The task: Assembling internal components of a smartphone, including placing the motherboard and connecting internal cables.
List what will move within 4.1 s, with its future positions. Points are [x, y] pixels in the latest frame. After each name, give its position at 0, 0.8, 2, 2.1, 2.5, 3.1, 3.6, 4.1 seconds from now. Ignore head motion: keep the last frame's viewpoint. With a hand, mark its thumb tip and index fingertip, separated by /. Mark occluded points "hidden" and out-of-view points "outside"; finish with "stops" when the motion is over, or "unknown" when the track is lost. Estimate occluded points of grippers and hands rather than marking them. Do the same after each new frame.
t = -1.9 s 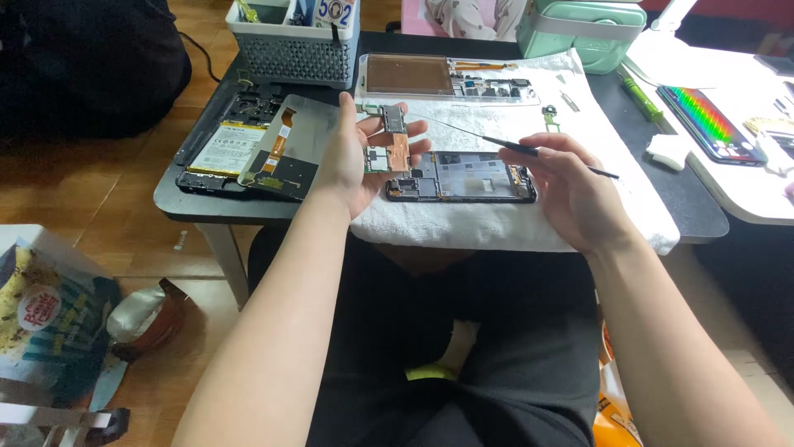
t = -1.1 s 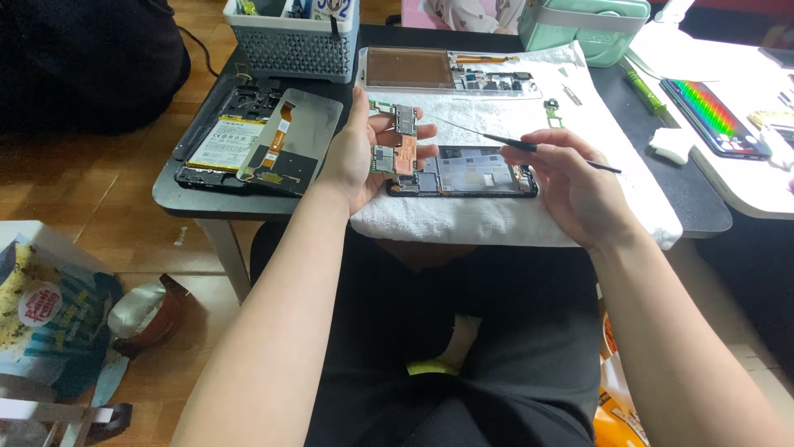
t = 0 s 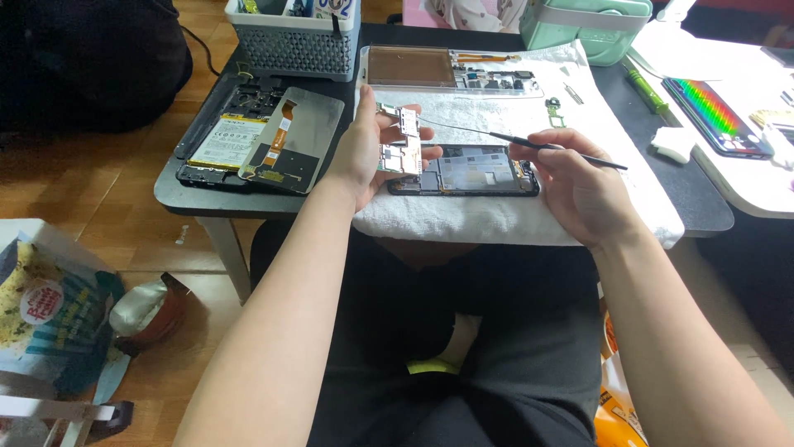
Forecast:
right hand: [540, 153]/[534, 132] [538, 151]/[532, 129] [540, 148]/[534, 131] [541, 150]/[536, 131] [538, 150]/[531, 130] [541, 149]/[533, 131] [538, 149]/[531, 130] [532, 126]/[525, 113]

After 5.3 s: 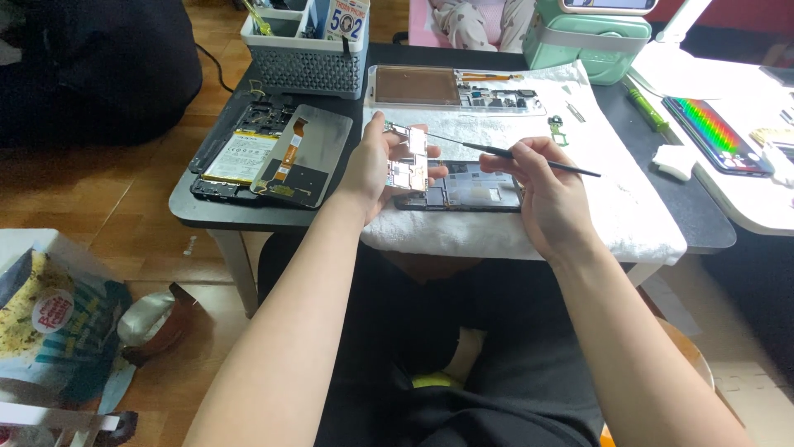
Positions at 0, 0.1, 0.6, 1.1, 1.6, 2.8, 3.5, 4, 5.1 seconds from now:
smartphone motherboard with copper foil: [412, 159] [412, 159] [412, 158] [410, 159] [410, 157] [410, 156] [409, 156] [410, 155] [394, 149]
thin black-handled metal probe tool: [507, 154] [507, 154] [507, 155] [505, 156] [505, 156] [504, 156] [507, 157] [505, 158] [515, 177]
left hand: [379, 114]/[428, 133] [380, 115]/[427, 134] [378, 114]/[426, 131] [379, 113]/[426, 130] [379, 112]/[424, 125] [381, 109]/[421, 123] [381, 109]/[421, 123] [379, 110]/[421, 124] [350, 113]/[391, 104]
right hand: [521, 146]/[515, 149] [519, 146]/[513, 149] [519, 149]/[514, 151] [516, 150]/[513, 153] [519, 149]/[513, 153] [517, 149]/[514, 152] [519, 151]/[517, 156] [516, 150]/[512, 153] [522, 164]/[519, 170]

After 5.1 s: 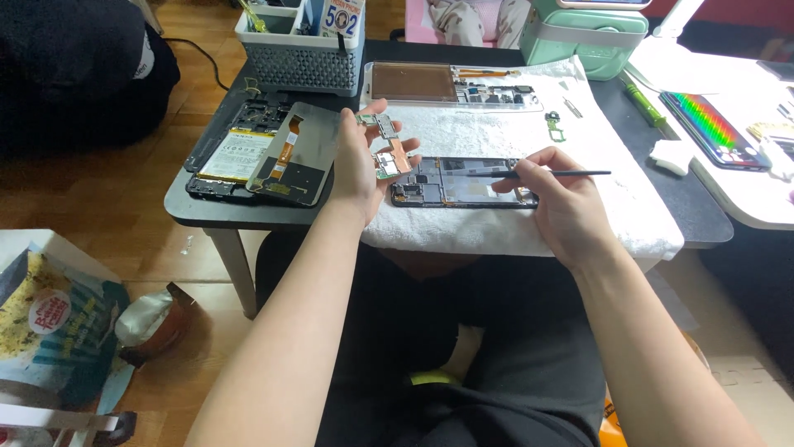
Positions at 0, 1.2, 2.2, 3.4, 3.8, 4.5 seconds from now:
thin black-handled metal probe tool: [511, 174] [513, 179] [520, 183] [518, 178] [516, 180] [527, 182]
right hand: [518, 161]/[515, 167] [512, 182]/[516, 167] [520, 182]/[521, 174] [519, 175]/[522, 172] [514, 180]/[518, 176] [525, 179]/[529, 175]

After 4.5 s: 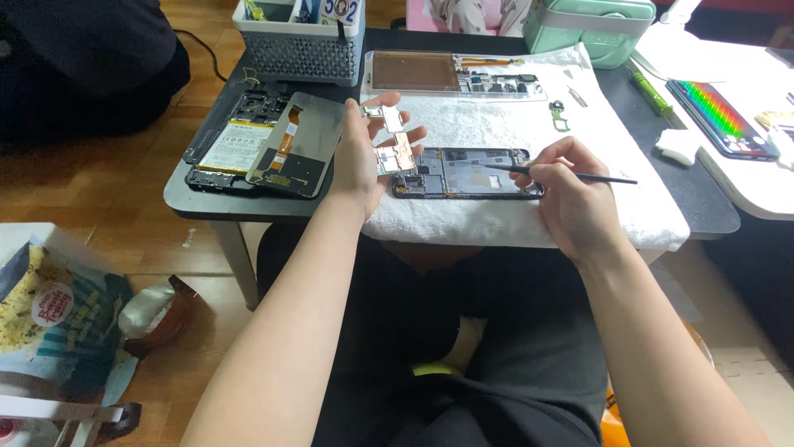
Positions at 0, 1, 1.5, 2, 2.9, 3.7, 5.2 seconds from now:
smartphone motherboard with copper foil: [393, 139] [393, 139] [393, 139] [395, 140] [403, 147] stops
thin black-handled metal probe tool: [531, 171] [533, 172] [535, 172] [539, 170] [527, 154] [662, 168] [613, 167]
left hand: [347, 100]/[399, 96] [349, 101]/[399, 97] [350, 100]/[399, 97] [352, 101]/[397, 97] [363, 100]/[404, 100] [374, 104]/[408, 102] [364, 104]/[411, 103]
right hand: [529, 168]/[533, 164] [529, 170]/[535, 167] [532, 168]/[538, 169] [538, 164]/[541, 166] [524, 152]/[529, 150] [621, 153]/[620, 139] [396, 197]/[418, 110]

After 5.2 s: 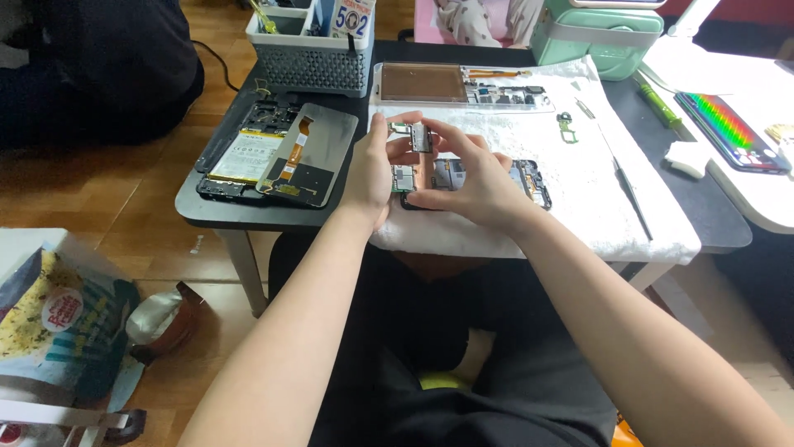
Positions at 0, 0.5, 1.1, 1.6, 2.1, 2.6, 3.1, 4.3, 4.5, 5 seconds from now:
smartphone motherboard with copper foil: [416, 158] [429, 146] [438, 138] [455, 131] [432, 174] [426, 177] [426, 180] stops
left hand: [373, 115]/[420, 114] [384, 113]/[413, 112] [396, 117]/[413, 113] [424, 140]/[428, 130] [381, 116]/[403, 112] [363, 110]/[398, 105] [365, 109]/[400, 106] [390, 203]/[404, 159] [395, 200]/[403, 158] [399, 197]/[408, 165]
right hand: [403, 207]/[426, 121] [420, 186]/[441, 115] [427, 186]/[449, 107] [438, 163]/[467, 98] [471, 164]/[444, 148] [454, 174]/[431, 159] [432, 171]/[427, 154] [426, 179]/[432, 155] [426, 188]/[433, 158] [430, 190]/[429, 165]

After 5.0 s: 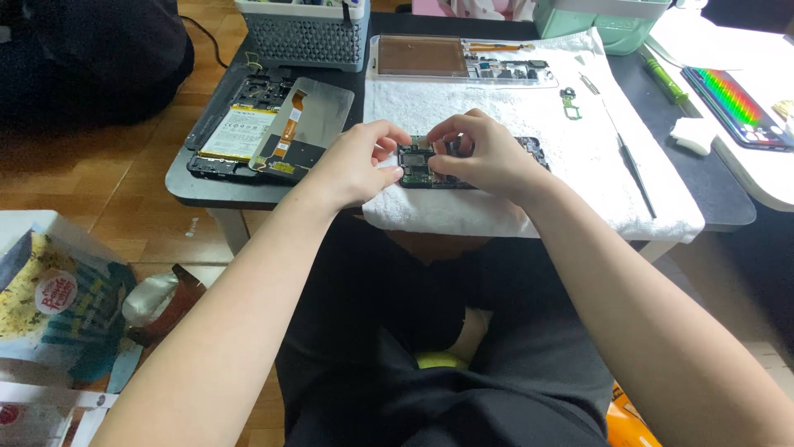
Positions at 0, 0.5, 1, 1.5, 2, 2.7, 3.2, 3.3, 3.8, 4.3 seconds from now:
left hand: [398, 175]/[407, 142] [397, 178]/[410, 137] [397, 179]/[397, 127] [399, 178]/[411, 133] [403, 172]/[417, 135] [405, 171]/[412, 151] [398, 173]/[405, 154] [397, 169]/[406, 155] [403, 173]/[408, 161] [402, 172]/[409, 167]
right hand: [430, 167]/[429, 142] [430, 165]/[427, 143] [427, 169]/[425, 141] [426, 168]/[427, 152] [425, 162]/[428, 153] [440, 166]/[433, 173] [428, 172]/[421, 159] stops

